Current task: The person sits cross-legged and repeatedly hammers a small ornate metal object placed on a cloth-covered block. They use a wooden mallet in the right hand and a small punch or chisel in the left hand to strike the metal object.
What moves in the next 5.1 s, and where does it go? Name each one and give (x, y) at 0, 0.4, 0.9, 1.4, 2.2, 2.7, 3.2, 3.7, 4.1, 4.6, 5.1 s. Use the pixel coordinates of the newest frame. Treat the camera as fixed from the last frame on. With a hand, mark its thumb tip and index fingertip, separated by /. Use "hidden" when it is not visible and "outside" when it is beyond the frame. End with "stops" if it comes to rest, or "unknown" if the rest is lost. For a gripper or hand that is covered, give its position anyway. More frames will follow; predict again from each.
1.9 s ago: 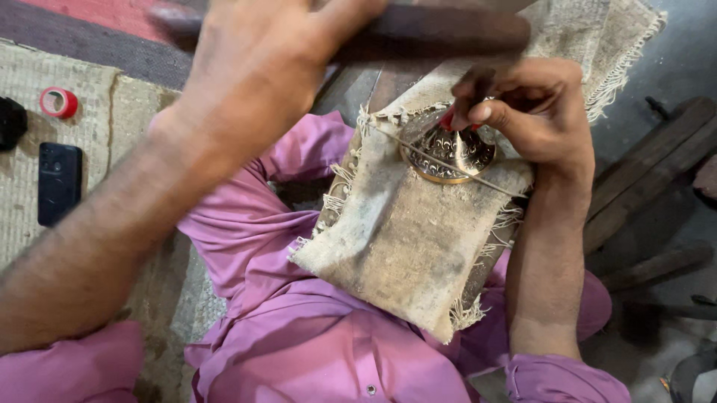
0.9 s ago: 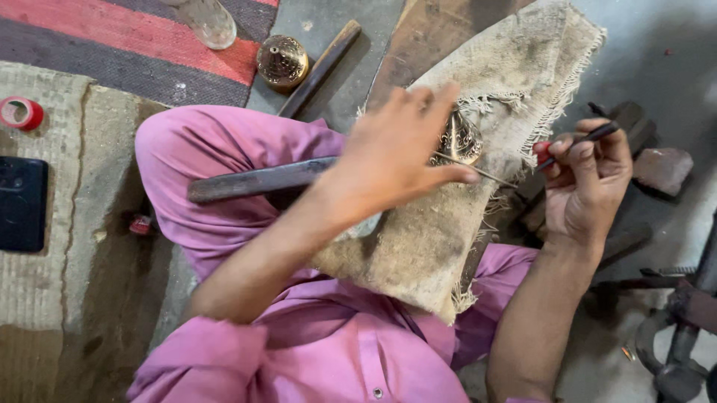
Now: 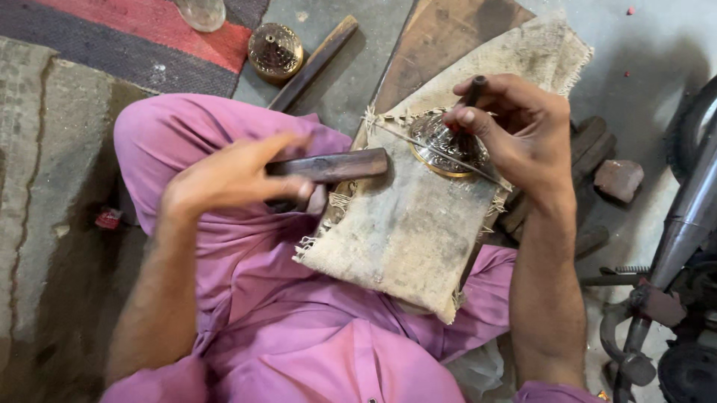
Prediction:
dark wooden mallet stick: (289, 174) (316, 144) (334, 83) (357, 64) (365, 70) (387, 56) (361, 67) (376, 69) (354, 82) (377, 76) (392, 59)
left hand: (313, 190)/(311, 138) (329, 170)/(316, 129) (330, 98)/(354, 33) (346, 101)/(347, 22) (354, 80)/(382, 11) (358, 86)/(389, 14) (337, 81)/(379, 17) (370, 118)/(352, 49) (325, 92)/(371, 40) (351, 93)/(382, 21) (348, 81)/(392, 16)
right hand: (464, 112)/(464, 92) (459, 116)/(460, 93) (457, 115)/(454, 96) (459, 112)/(465, 93) (458, 111)/(462, 89) (457, 108)/(459, 85) (457, 109)/(457, 94) (463, 121)/(462, 99) (458, 122)/(455, 103) (458, 116)/(458, 99) (457, 118)/(459, 96)

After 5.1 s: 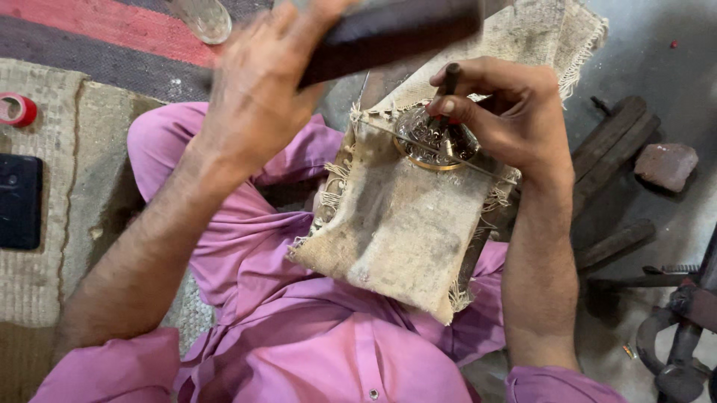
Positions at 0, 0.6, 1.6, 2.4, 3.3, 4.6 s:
dark wooden mallet stick: (347, 47) (346, 47) (316, 57) (326, 66) (338, 39) (358, 47)
left hand: (320, 75)/(348, 2) (335, 66)/outside (371, 102)/(336, 18) (313, 83)/(351, 20) (333, 65)/(369, 9) (341, 49)/outside

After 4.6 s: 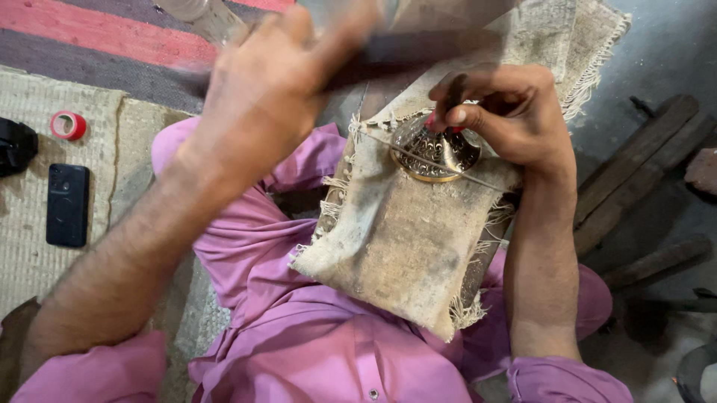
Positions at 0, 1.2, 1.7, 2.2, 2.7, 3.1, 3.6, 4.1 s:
dark wooden mallet stick: (347, 62) (297, 184) (286, 193) (286, 193) (301, 182) (319, 101) (309, 80) (318, 75)
metal chisel with red tape: (444, 110) (608, 81) (603, 160) (493, 115) (437, 114) (435, 113) (445, 108) (441, 108)
left hand: (327, 65)/outside (325, 197)/(332, 132) (454, 186)/(459, 106) (401, 179)/(436, 105) (303, 209)/(291, 181) (324, 132)/(306, 79) (296, 107)/(303, 36) (312, 99)/(323, 22)
right hand: (448, 118)/(444, 100) (624, 82)/(616, 73) (614, 159)/(614, 149) (494, 121)/(500, 98) (433, 117)/(430, 90) (431, 117)/(427, 94) (437, 104)/(439, 81) (438, 106)/(442, 82)

